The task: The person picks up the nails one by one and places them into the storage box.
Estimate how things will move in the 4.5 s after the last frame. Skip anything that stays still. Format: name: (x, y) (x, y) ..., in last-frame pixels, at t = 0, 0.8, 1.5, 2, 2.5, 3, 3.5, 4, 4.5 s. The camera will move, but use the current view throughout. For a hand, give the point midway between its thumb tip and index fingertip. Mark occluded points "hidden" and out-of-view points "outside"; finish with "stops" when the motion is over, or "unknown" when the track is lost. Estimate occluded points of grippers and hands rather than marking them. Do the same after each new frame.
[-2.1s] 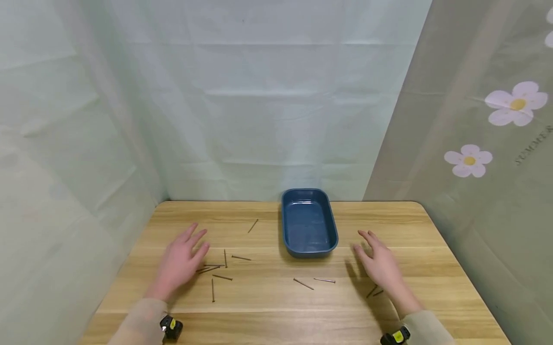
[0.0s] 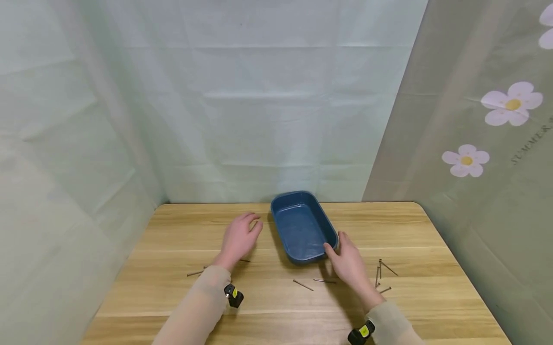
left hand: (251, 219) (260, 230) (251, 242) (251, 223) (255, 220) (256, 220) (255, 228) (259, 237) (258, 240)
right hand: (324, 238) (324, 232) (327, 238) (326, 242) (326, 236) (324, 245) (331, 239) (336, 233) (340, 227)

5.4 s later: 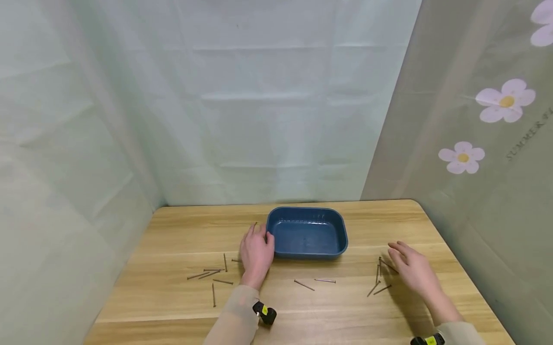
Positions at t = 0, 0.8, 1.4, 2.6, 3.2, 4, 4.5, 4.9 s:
thin metal nail: (389, 265) (389, 265) (389, 265) (387, 264) (388, 264) (388, 264) (384, 255) (373, 249)
right hand: (381, 248) (382, 258) (384, 269) (384, 271) (385, 272) (387, 272) (383, 266) (371, 260)

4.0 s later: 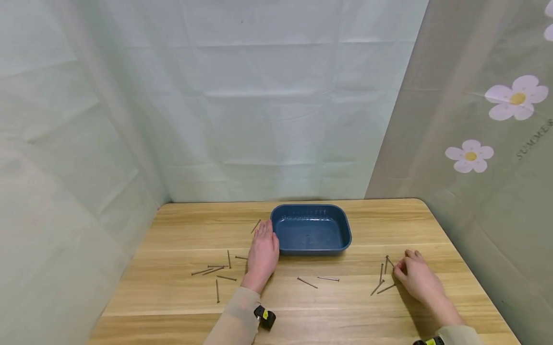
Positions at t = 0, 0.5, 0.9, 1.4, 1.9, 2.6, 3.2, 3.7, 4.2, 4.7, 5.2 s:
thin metal nail: (392, 264) (388, 255) (376, 249) (363, 243) (355, 240) (334, 238) (322, 236) (312, 234) (303, 234) (292, 233) (284, 233)
right hand: (391, 271) (386, 265) (374, 259) (360, 253) (352, 248) (331, 245) (317, 244) (307, 242) (298, 242) (285, 240) (280, 240)

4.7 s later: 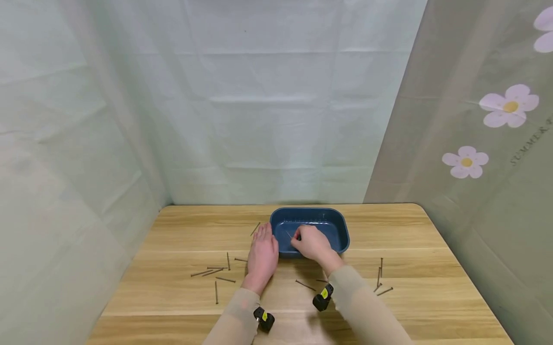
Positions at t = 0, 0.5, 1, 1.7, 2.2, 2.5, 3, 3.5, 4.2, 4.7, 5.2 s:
right hand: (284, 243) (279, 242) (275, 242) (273, 241) (276, 239) (278, 237) (288, 234) (309, 233) (346, 238) (368, 250) (385, 261)

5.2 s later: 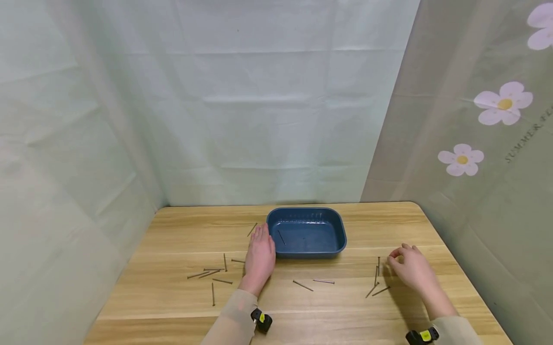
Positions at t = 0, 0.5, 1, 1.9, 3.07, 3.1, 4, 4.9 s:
thin metal nail: (378, 266) (378, 266) (378, 266) (378, 268) (379, 266) (379, 266) (376, 261) (365, 252)
right hand: (381, 260) (380, 266) (376, 266) (374, 267) (376, 268) (376, 268) (371, 264) (360, 255)

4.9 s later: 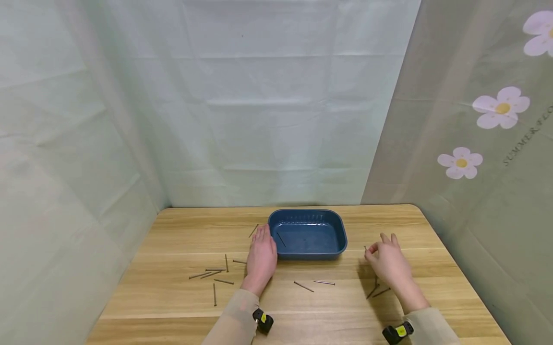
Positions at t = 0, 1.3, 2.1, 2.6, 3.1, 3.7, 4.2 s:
thin metal nail: (365, 253) (337, 245) (323, 243) (311, 241) (305, 241) (293, 240) (286, 239)
right hand: (360, 256) (330, 246) (314, 245) (302, 242) (296, 242) (285, 241) (278, 239)

